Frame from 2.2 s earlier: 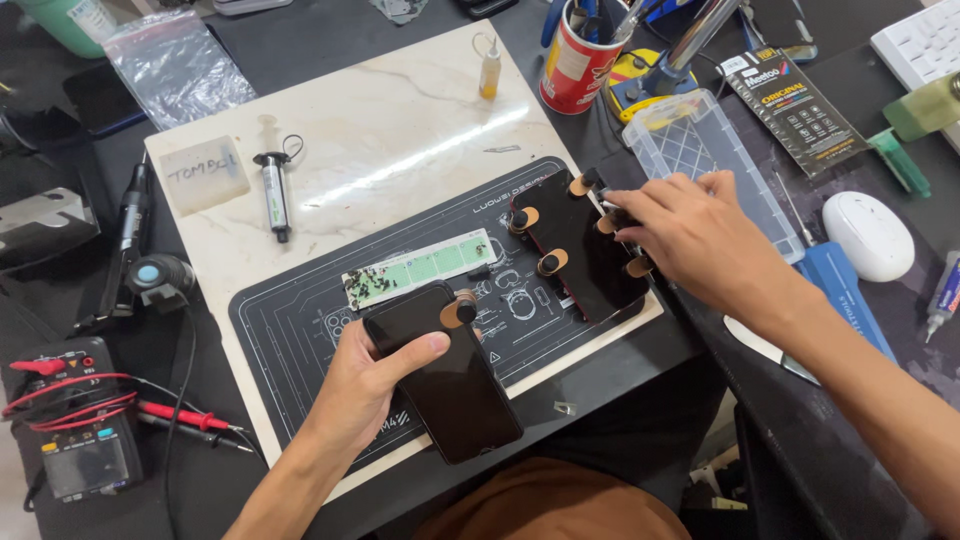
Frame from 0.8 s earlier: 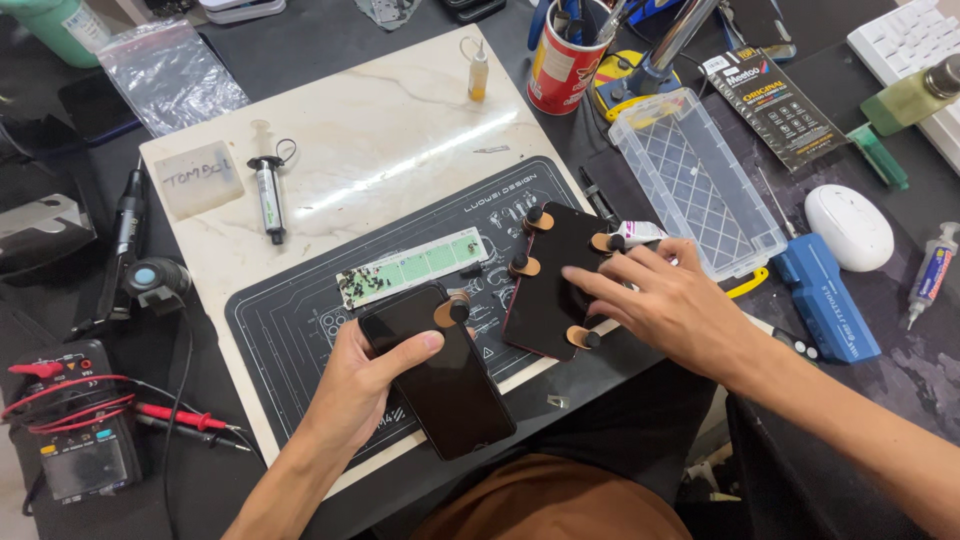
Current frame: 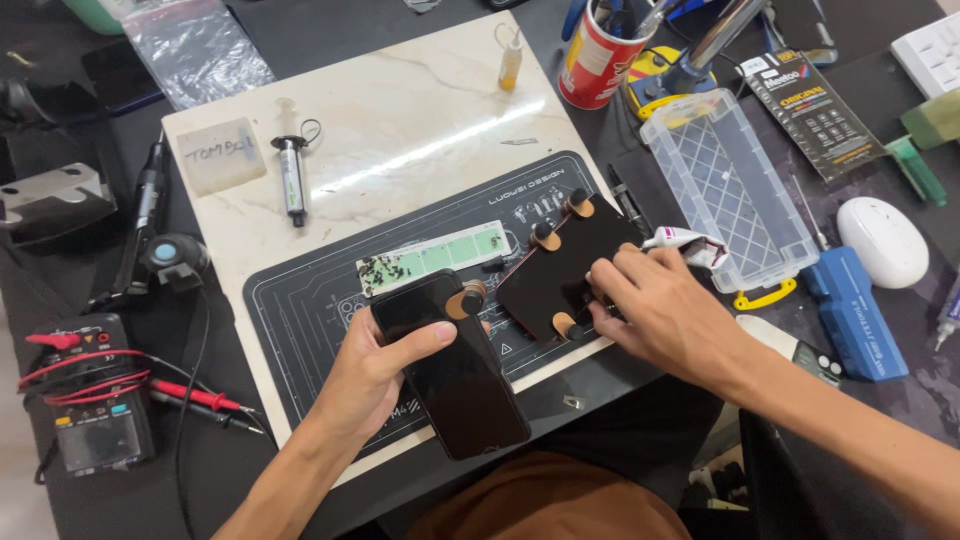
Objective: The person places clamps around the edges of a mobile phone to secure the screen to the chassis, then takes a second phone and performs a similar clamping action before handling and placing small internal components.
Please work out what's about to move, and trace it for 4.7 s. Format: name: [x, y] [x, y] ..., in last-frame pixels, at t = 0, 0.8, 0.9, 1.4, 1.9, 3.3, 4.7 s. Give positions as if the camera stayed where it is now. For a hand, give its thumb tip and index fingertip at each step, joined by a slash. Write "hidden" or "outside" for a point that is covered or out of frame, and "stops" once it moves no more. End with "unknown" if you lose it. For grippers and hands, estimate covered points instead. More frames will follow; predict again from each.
black-screen phone with dark blue back: [449, 366] [434, 362] [434, 363] [428, 353] [415, 336] [416, 303] [416, 306]
black-screen phone with red edge: [569, 270] [560, 272] [558, 273] [558, 273] [558, 273] [558, 273] [549, 285]
copper clamp with black knob: [465, 303] [440, 294] [442, 294] [441, 288] [418, 263] [435, 228] [434, 234]
copper clamp with black knob: [598, 295] [575, 306] [540, 345] [512, 377] [487, 365] [480, 349] [483, 354]
copper clamp with black knob: [546, 235] [532, 241] [532, 246] [532, 246] [532, 246] [532, 246] [517, 241]
copper clamp with black knob: [630, 251] [613, 256] [615, 266] stops
copper clamp with black knob: [581, 202] [556, 208] [557, 218] stops
left hand: [445, 335]/[455, 304] [425, 327]/[444, 285] [426, 328]/[443, 284] [424, 320]/[436, 295] [400, 304]/[414, 285] [431, 322]/[426, 279] [431, 328]/[425, 280]
right hand: [596, 314]/[599, 289] [597, 341]/[590, 297] [574, 365]/[560, 328] [535, 397]/[510, 371] [499, 388]/[482, 358] [476, 363]/[489, 334] [507, 244]/[542, 237]

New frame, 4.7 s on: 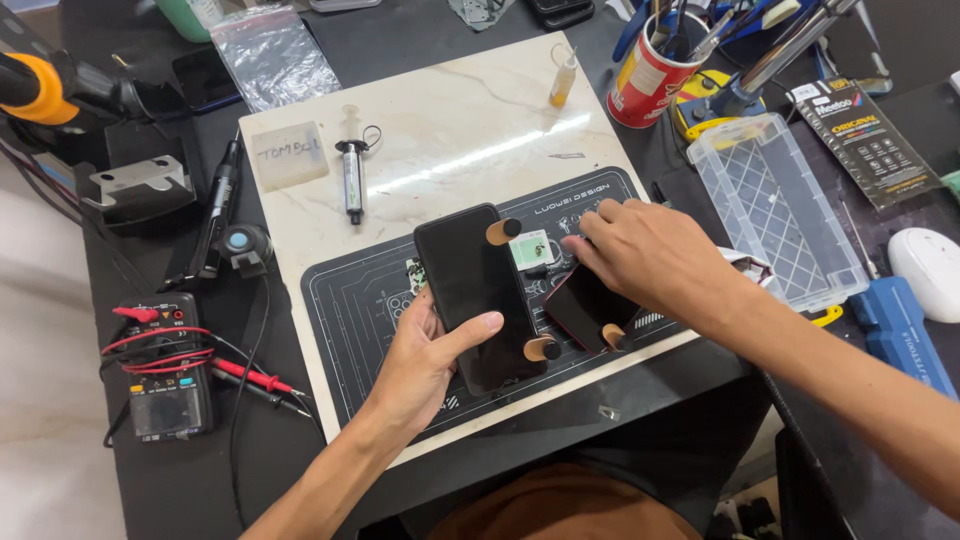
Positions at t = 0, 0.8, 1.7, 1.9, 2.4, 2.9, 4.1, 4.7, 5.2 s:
black-screen phone with dark blue back: [480, 299] [484, 300] [483, 308] [484, 307] [483, 314] [486, 309] [492, 313] [504, 319] [493, 315]
black-screen phone with red edge: [607, 289] [610, 289] [646, 270] stops
copper clamp with black knob: [502, 231] [510, 233] [513, 248] [515, 247] [516, 252] [516, 248] [547, 264] [551, 277] [544, 276]
copper clamp with black knob: [542, 349] [544, 354] [539, 368] [540, 369] [539, 372] [545, 367] [429, 258] [444, 277] [434, 280]
copper clamp with black knob: [579, 245] [588, 248] [550, 296] [541, 298] [534, 302] [529, 298] [496, 262] [504, 276] [497, 277]
left hand: [495, 320]/[488, 276] [498, 322]/[489, 274] [494, 319]/[490, 282] [496, 320]/[491, 283] [498, 322]/[493, 281] [499, 321]/[492, 282] [483, 316]/[518, 282] [486, 329]/[516, 289] [486, 332]/[509, 288]
right hand: [569, 246]/[604, 243] [578, 255]/[601, 234] [556, 319]/[544, 283] [553, 320]/[536, 283] [546, 319]/[526, 288] [536, 316]/[530, 283] [552, 366]/[573, 346] [565, 351]/[565, 345] [550, 355]/[535, 338]

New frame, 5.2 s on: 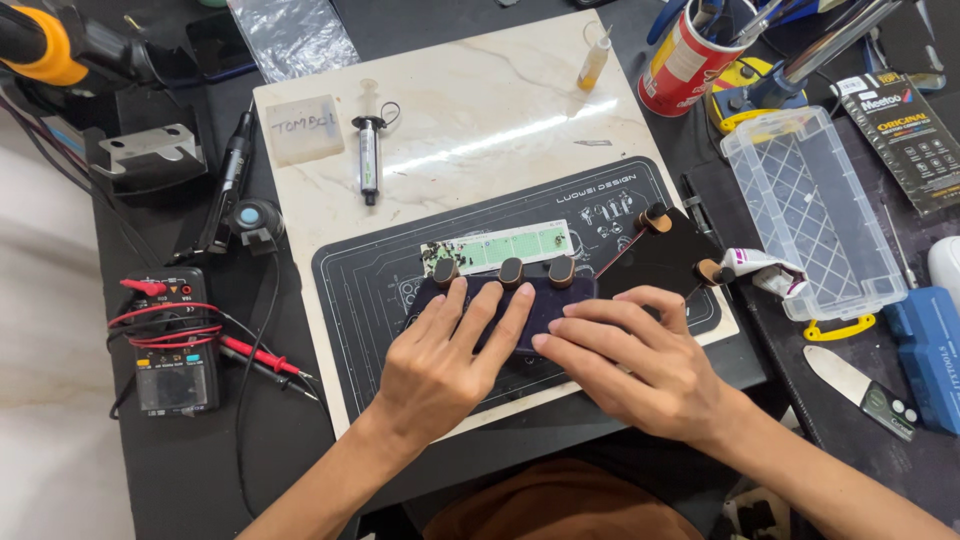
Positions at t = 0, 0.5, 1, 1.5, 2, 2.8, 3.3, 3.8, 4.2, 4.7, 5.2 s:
black-screen phone with dark blue back: [506, 310] [508, 310] [543, 240] [574, 240] [570, 200] [571, 232] [573, 233] [570, 232] [571, 235] [572, 238] [580, 243]
copper clamp with black knob: [561, 272] [567, 271] [540, 351] [559, 337] [570, 296] [566, 319] [566, 319] [562, 317] [562, 319] [563, 322] [567, 326]
copper clamp with black knob: [446, 272] [451, 269] [464, 224] [504, 212] [500, 179] [502, 211] [505, 208] [503, 205] [503, 207] [507, 211] [519, 216]
copper clamp with black knob: [511, 272] [518, 270] [513, 308] [538, 291] [543, 255] [542, 279] [541, 278] [540, 274] [539, 277] [542, 280] [549, 284]
copper clamp with black knob: [715, 272] [715, 272] [715, 272] [720, 272] [725, 273] [708, 270] [718, 265] [729, 260] [694, 272] [652, 289] [645, 294]
left hand: [497, 327]/[524, 283] [495, 327]/[518, 288] [534, 357]/[510, 250] [612, 299]/[612, 274] [624, 253]/[627, 222] [620, 283]/[626, 250] [619, 284]/[627, 255] [617, 280]/[625, 251] [616, 282]/[628, 253] [614, 289]/[629, 263] [619, 292]/[627, 270]
right hand: [562, 354]/[549, 337] [573, 364]/[548, 324] [619, 305]/[615, 290] [633, 304]/[631, 306] [726, 288]/[759, 277] [720, 292]/[720, 261] [740, 297]/[739, 277] [770, 307]/[743, 258] [732, 307]/[714, 263] [701, 313]/[677, 287] [685, 309]/[668, 283]

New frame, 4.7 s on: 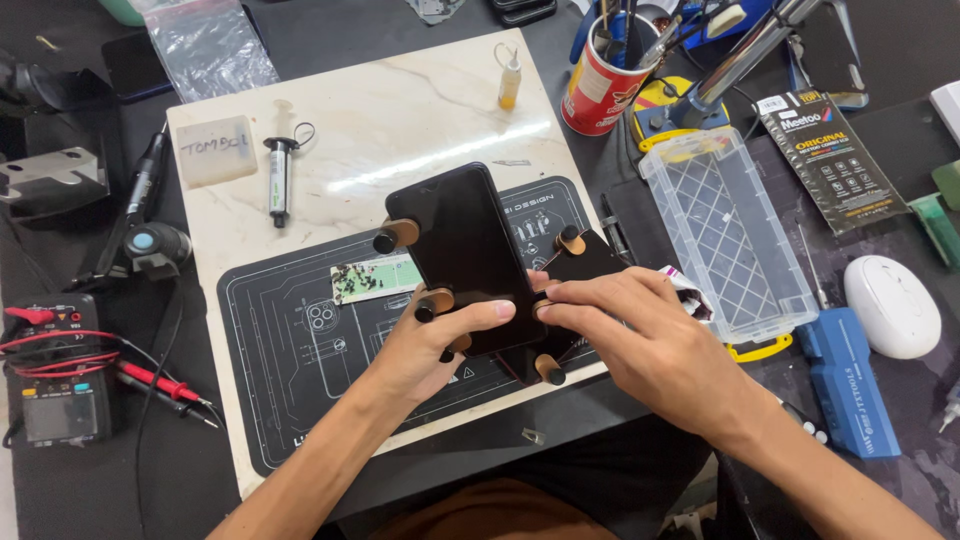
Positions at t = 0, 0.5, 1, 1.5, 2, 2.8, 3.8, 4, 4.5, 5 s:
black-screen phone with dark blue back: [463, 261] [472, 266] [471, 262] [522, 315] [495, 298] [441, 247] [461, 249] stops
copper clamp with black knob: [454, 347] [459, 350] [449, 323] [472, 379] [459, 361] [426, 316] hidden hidden hidden hidden
copper clamp with black knob: [394, 235] [408, 240] [413, 273] [452, 350] [444, 359] [374, 268] [398, 237] stops
copper clamp with black knob: [434, 305] [441, 308] [439, 311] [468, 334] [464, 344] [417, 301] [432, 303] stops
copper clamp with black knob: [546, 310] [536, 317] [549, 300] [545, 299] [541, 298] [531, 277] [538, 301] stops
left hand: [503, 312]/[524, 285] [508, 315]/[521, 292] [518, 320]/[510, 297] [535, 330]/[547, 295] [527, 322]/[529, 295] [503, 303]/[499, 275] [502, 308]/[489, 276] [501, 309]/[498, 281] [499, 308]/[496, 284] [501, 314]/[503, 289]
right hand: [582, 337]/[552, 312] [567, 332]/[543, 308] [552, 329]/[579, 312] [565, 310]/[574, 304] [573, 300]/[570, 341] [556, 322]/[594, 320] [548, 392]/[561, 369] [544, 391]/[557, 367] [550, 386]/[558, 363] [547, 396]/[558, 345]

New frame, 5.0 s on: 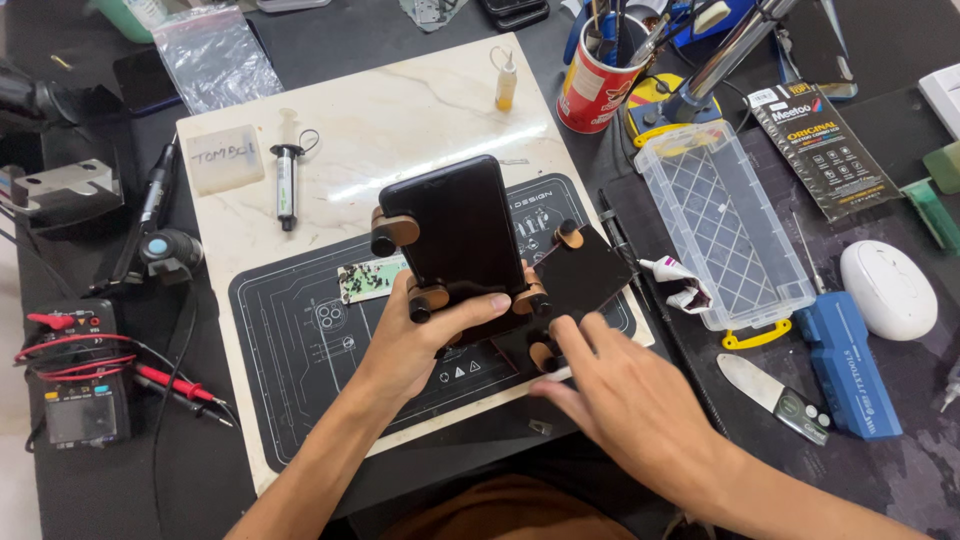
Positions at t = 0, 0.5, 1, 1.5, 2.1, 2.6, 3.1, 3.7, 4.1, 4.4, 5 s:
black-screen phone with dark blue back: [456, 246] [455, 245] [462, 253] [507, 292] [506, 296] [509, 296] [510, 296] [508, 290] [557, 309] [548, 306] [557, 341]
copper clamp with black knob: hidden hidden hidden [469, 369] [469, 372] [469, 370] [470, 372] [472, 366] [502, 368] [497, 375] hidden
copper clamp with black knob: [393, 235] [394, 232] [396, 226] [453, 243] [453, 248] [454, 243] [455, 246] [458, 245] [478, 354] [479, 355] [502, 387]
copper clamp with black knob: [426, 303] [428, 301] [432, 299] [466, 320] [463, 324] [464, 322] [466, 323] [466, 320] [493, 342] hidden hidden
copper clamp with black knob: [531, 297] [531, 296] [537, 302] [563, 352] [560, 360] [562, 360] [563, 360] [561, 350] hidden hidden hidden
copper clamp with black knob: [543, 355] [544, 356] [577, 311] [580, 280] [571, 300] [569, 301] [564, 303] [561, 297] [563, 282] [554, 285] [558, 297]
left hand: [500, 308]/[501, 283] [500, 306]/[506, 281] [508, 309]/[518, 276] [533, 342]/[551, 298] [526, 346]/[538, 313] [527, 346]/[551, 306] [527, 349]/[536, 320] [524, 341]/[521, 309] [536, 352]/[541, 273] [541, 339]/[543, 266] [543, 359]/[543, 274]
right hand: [548, 388]/[557, 337] [548, 383]/[550, 352] [581, 340]/[578, 303] [590, 308]/[578, 271] [576, 323]/[574, 273] [585, 318]/[578, 284] [583, 322]/[574, 288] [586, 323]/[579, 289] [595, 310]/[594, 326] [575, 323]/[583, 321] [600, 301]/[589, 344]

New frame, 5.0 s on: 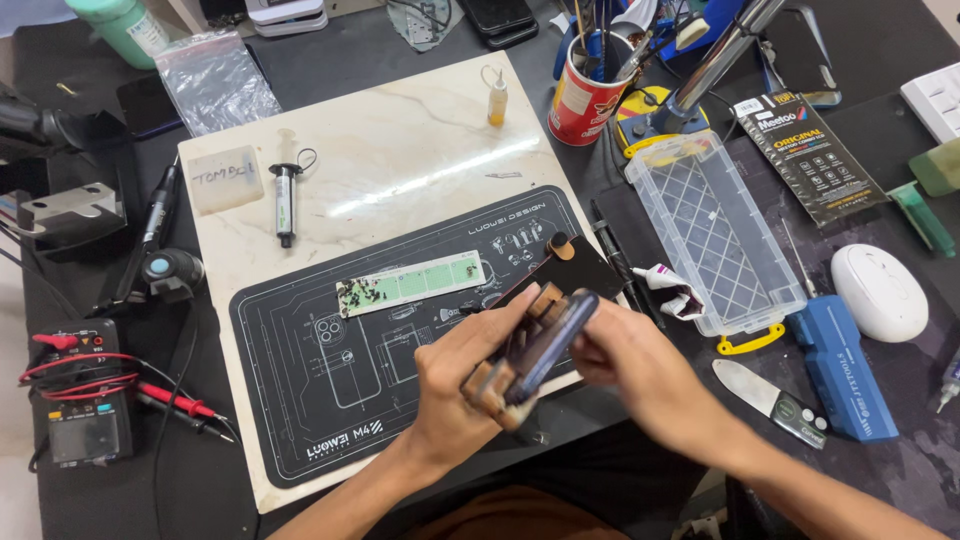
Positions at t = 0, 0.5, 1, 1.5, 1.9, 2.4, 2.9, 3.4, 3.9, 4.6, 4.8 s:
black-screen phone with dark blue back: [547, 348] [536, 332] [506, 303] [525, 298] [498, 385] [400, 379] [403, 386] stops
black-screen phone with red edge: [578, 274] [578, 274] [578, 274] [578, 274] [578, 274] [523, 309] [507, 307] [498, 309] [515, 309] stops
copper clamp with black knob: hidden hidden hidden hidden [514, 458] [394, 454] [392, 458] [397, 464] stops
copper clamp with black knob: [495, 395] [480, 383] [456, 333] [466, 256] [415, 383] [322, 357] [331, 361] [336, 368] stops
copper clamp with black knob: hidden hidden hidden [489, 340] [479, 428] [367, 414] [369, 418] [374, 425] stops
copper clamp with black knob: hidden hidden hidden [594, 353] [569, 404] [461, 397] [461, 404] stops
copper clamp with black knob: [547, 305] [540, 296] [556, 302] [582, 290] [524, 357] [426, 351] [430, 358] [436, 362] stops
copper clamp with black knob: [561, 245] [561, 245] [561, 245] [561, 245] [561, 245] [552, 242] [543, 238] [531, 240] [540, 238] stops
left hand: [535, 366]/[531, 283] [521, 358]/[524, 279] [529, 342]/[510, 312] [522, 393]/[545, 314] [473, 305]/[497, 301] [389, 292]/[408, 286] [389, 301]/[407, 306] [393, 304]/[411, 310] [387, 296]/[410, 314] stops
right hand: [589, 308]/[581, 350] [563, 324]/[582, 315] [572, 307]/[596, 343] [569, 323]/[546, 316] [533, 388]/[543, 396] [551, 269]/[583, 244] [534, 251]/[567, 234] [547, 257]/[533, 230] [545, 257]/[563, 226] [540, 262]/[557, 230] [542, 256]/[559, 233]

